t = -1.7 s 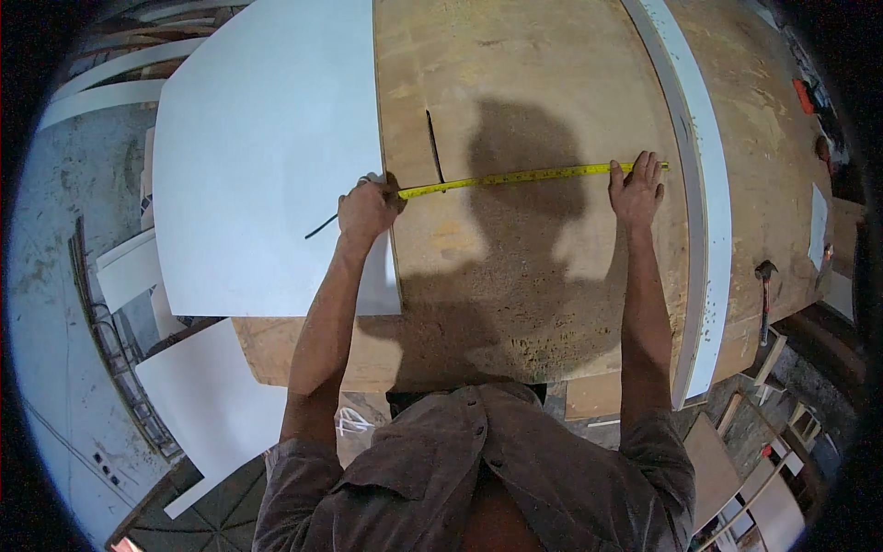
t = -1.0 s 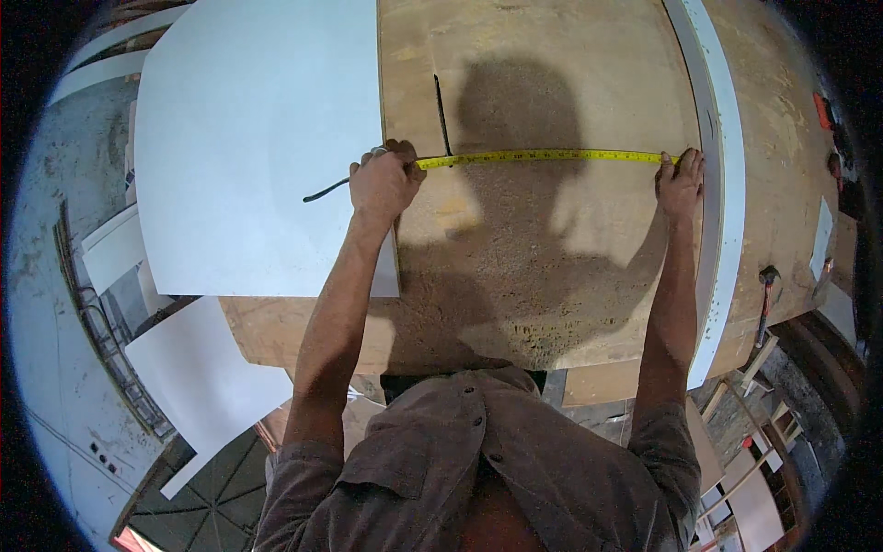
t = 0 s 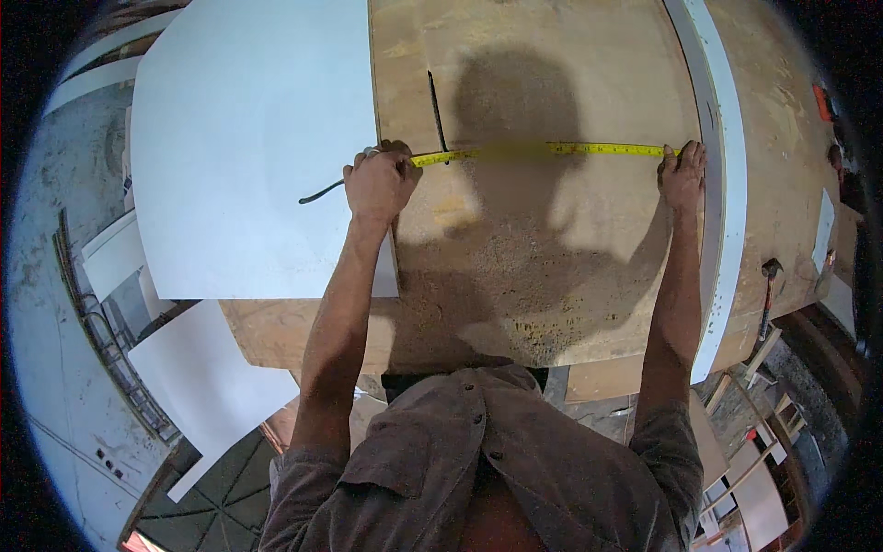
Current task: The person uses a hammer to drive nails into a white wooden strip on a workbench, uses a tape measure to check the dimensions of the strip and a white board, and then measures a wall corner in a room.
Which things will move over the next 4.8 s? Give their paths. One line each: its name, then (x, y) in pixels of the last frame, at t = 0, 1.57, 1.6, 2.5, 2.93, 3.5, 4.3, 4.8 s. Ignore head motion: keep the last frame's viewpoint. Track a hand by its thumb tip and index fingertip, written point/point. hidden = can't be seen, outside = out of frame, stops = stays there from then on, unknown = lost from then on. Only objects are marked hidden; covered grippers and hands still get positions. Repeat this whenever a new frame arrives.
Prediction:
yellow tape measure: (382, 160) (518, 323) (525, 317) (514, 338) stops
large white board: (252, 134) (252, 134) (252, 134) (253, 133) (257, 153) (259, 193) (233, 195) (231, 197)
left hand: (412, 173)/(403, 163) (279, 361)/(272, 350) (273, 359)/(266, 348) (193, 275)/(201, 280) (205, 296)/(215, 299) (219, 333)/(230, 327) (224, 336)/(237, 336) (221, 333)/(233, 329)
right hand: (668, 148)/(696, 143) (513, 311)/(532, 294) (519, 311)/(540, 293) (393, 263)/(427, 259) (404, 303)/(434, 300) (420, 348)/(443, 345) (429, 339)/(450, 346) (426, 338)/(448, 339)

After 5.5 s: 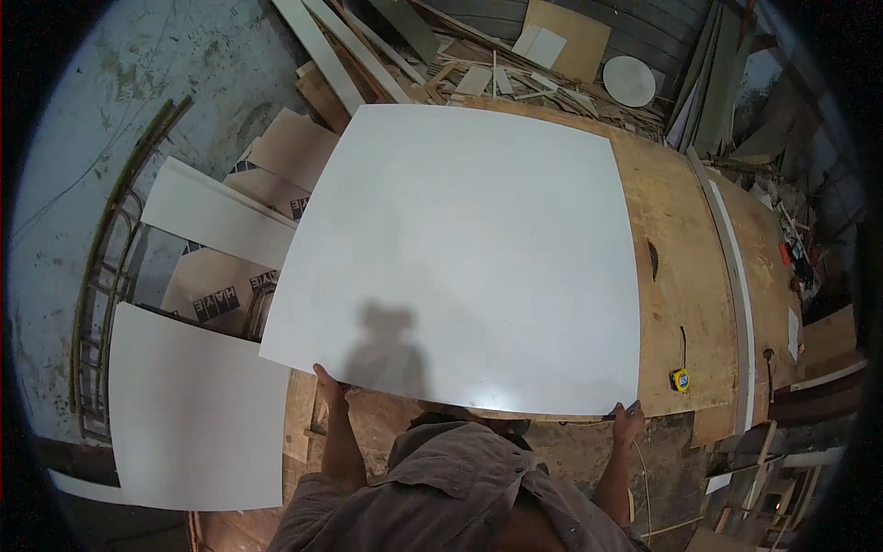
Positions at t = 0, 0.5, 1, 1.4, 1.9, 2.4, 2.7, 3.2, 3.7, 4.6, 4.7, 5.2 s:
large white board: (462, 251) (485, 257) (505, 253) (504, 245) (509, 248) (518, 250) (527, 256) (523, 250) (512, 245) stops
left hand: (315, 363)/(331, 362) (332, 374)/(351, 386) (353, 377)/(369, 373) (346, 379)/(357, 365) (342, 378)/(351, 362) (342, 373)/(353, 362) (346, 366)/(356, 360) (344, 368)/(352, 363) (347, 372)/(354, 369) (344, 375)/(351, 382) (340, 375)/(352, 379) (331, 358)/(336, 365)
right hand: (620, 404)/(636, 401) (622, 403)/(629, 401) (633, 393)/(630, 402) (630, 394)/(629, 399) (627, 393)/(626, 400) (626, 394)/(624, 401) (628, 394)/(627, 401) (625, 394)/(624, 402) (630, 394)/(628, 401) (627, 394)/(628, 397) (622, 388)/(627, 387) (615, 374)/(629, 369)

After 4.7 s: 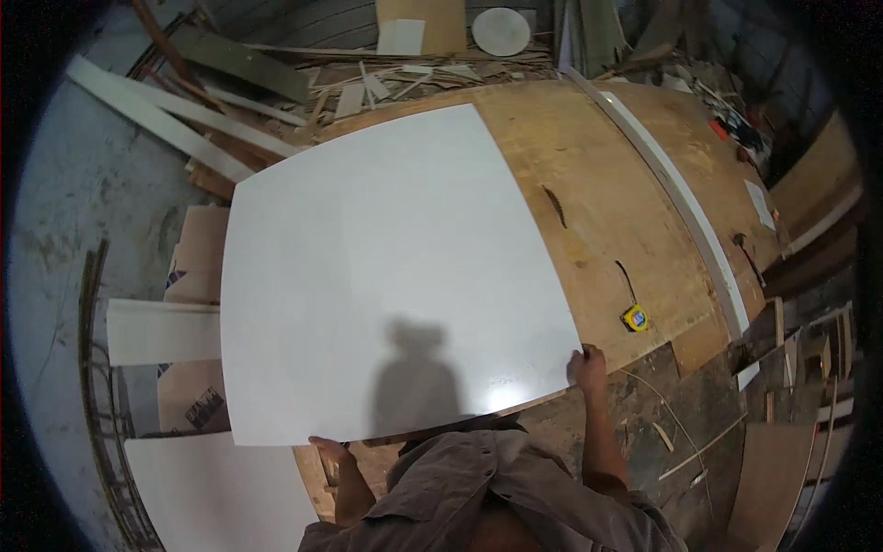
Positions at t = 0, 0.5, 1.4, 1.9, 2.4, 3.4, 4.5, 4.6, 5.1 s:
large white board: (390, 270) (391, 271) (407, 281) (395, 280) (369, 297) (392, 338) (436, 321) (435, 320) (458, 315)
left hand: (308, 433)/(324, 430) (294, 421)/(305, 424) (273, 426)/(281, 449) (260, 410)/(270, 429) (223, 386)/(213, 389) (207, 338)/(213, 347) (237, 265)/(242, 280) (235, 256)/(240, 272) (252, 238)/(255, 251)
right hand: (577, 353)/(584, 350) (564, 342)/(580, 330) (584, 322)/(594, 334) (556, 345)/(570, 354) (477, 418)/(486, 437) (395, 541)/(394, 544) (296, 474)/(301, 478) (297, 473)/(302, 478) (272, 498)/(280, 502)

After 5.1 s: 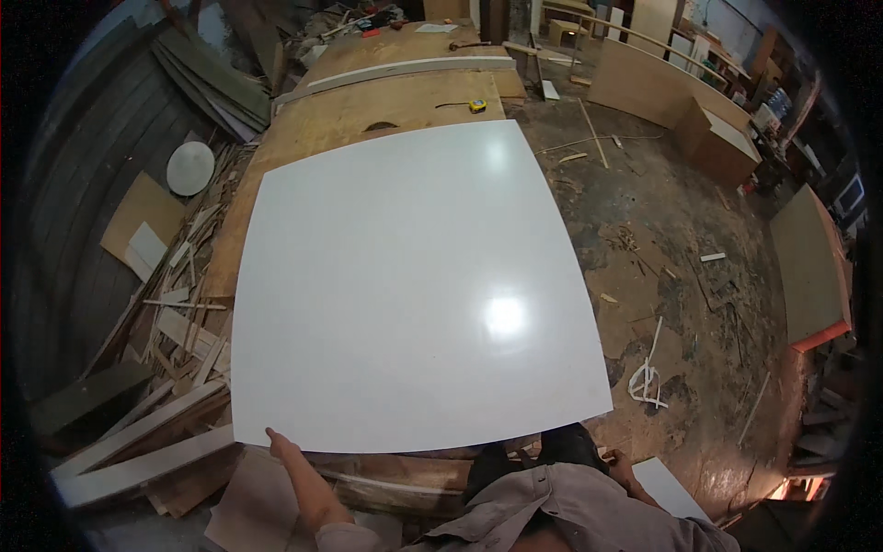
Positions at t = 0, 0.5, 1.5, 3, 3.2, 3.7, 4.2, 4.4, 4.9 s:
yellow tape measure: (477, 106) (477, 106) (477, 106) (477, 106) (477, 106) (476, 116) (513, 111) (539, 117) (547, 156)
large white board: (414, 283) (406, 282) (398, 275) (391, 264) stops
blue pen: hidden hidden (650, 432) (661, 222) (633, 207) (575, 108) (503, 115) (520, 124) (536, 166)
left hand: (265, 426)/(280, 437) (286, 427)/(297, 416) (373, 421)/(380, 415) (509, 149)/(490, 147) (496, 126)/(474, 126) (475, 123)/(460, 119) (515, 115)/(506, 116) (540, 115)/(528, 114) (548, 164)/(540, 165)
right hand: (596, 463)/(600, 458) (589, 455)/(590, 450) (654, 445)/(652, 449) (655, 227)/(655, 234) (630, 206)/(631, 214) (571, 109)/(572, 113) (506, 113)/(504, 122) (526, 124)/(524, 135) (551, 166)/(540, 175)

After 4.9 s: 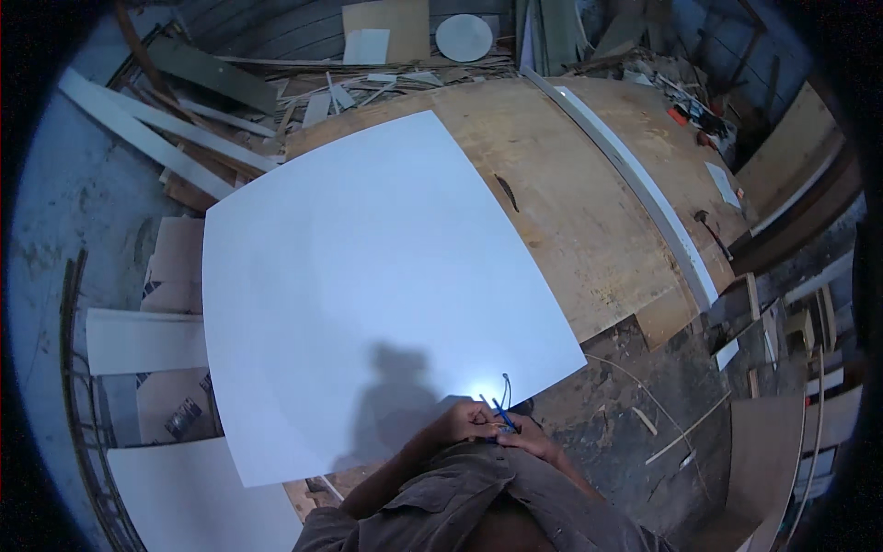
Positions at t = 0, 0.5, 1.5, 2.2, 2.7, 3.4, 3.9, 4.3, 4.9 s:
yellow tape measure: (508, 428) (466, 425) (495, 275) (464, 212) (563, 330) (563, 322) (596, 421) (597, 469) (665, 467)
blue pen: (502, 414) (470, 412) (497, 254) (463, 192) (566, 320) (562, 323) (596, 420) (598, 471) (673, 464)
left hand: (495, 431)/(495, 421) (449, 404)/(445, 401) (479, 321)/(470, 298) (475, 328)/(465, 306) (478, 317)/(470, 294) (491, 327)/(480, 299) (504, 343)/(504, 318) (575, 418)/(584, 397) (668, 457)/(663, 463)
right hand: (500, 436)/(495, 422) (468, 430)/(461, 425) (487, 261)/(493, 277) (460, 199)/(469, 217) (549, 327)/(556, 332) (552, 330)/(553, 327) (579, 416)/(585, 409) (586, 461)/(592, 459) (674, 463)/(670, 460)

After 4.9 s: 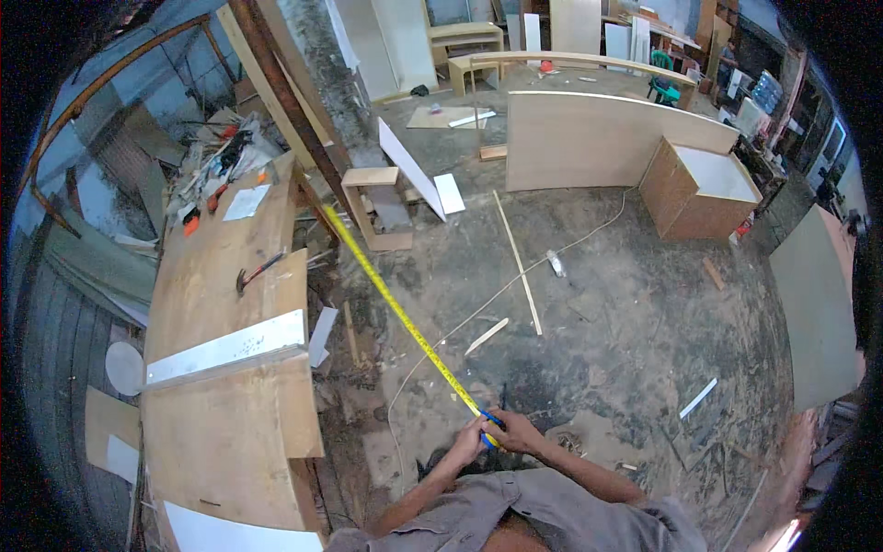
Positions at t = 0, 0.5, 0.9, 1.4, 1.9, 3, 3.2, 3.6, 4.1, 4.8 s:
yellow tape measure: (491, 433) (479, 317) (457, 218) (453, 143) (432, 107) (379, 75) (369, 76) (358, 77) (360, 86) (360, 113)
blue pen: (493, 418) (577, 340) (538, 216) (497, 122) (455, 91) (382, 70) (375, 71) (377, 67) (376, 83) (363, 103)
left hand: (486, 414)/(498, 412) (483, 294)/(487, 301) (456, 204)/(459, 213) (451, 135)/(454, 141) (435, 100)/(437, 105) (378, 73)/(379, 76) (368, 74)/(368, 78) (359, 76)/(360, 78) (361, 90)/(362, 92) (359, 118)/(359, 121)
right hand: (487, 426)/(489, 415) (568, 339)/(572, 343) (573, 296)/(575, 304) (493, 123)/(497, 129) (452, 89)/(453, 96) (379, 70)/(382, 74) (372, 71)/(375, 74) (374, 69)/(376, 70) (374, 85)/(375, 86) (363, 104)/(364, 105)

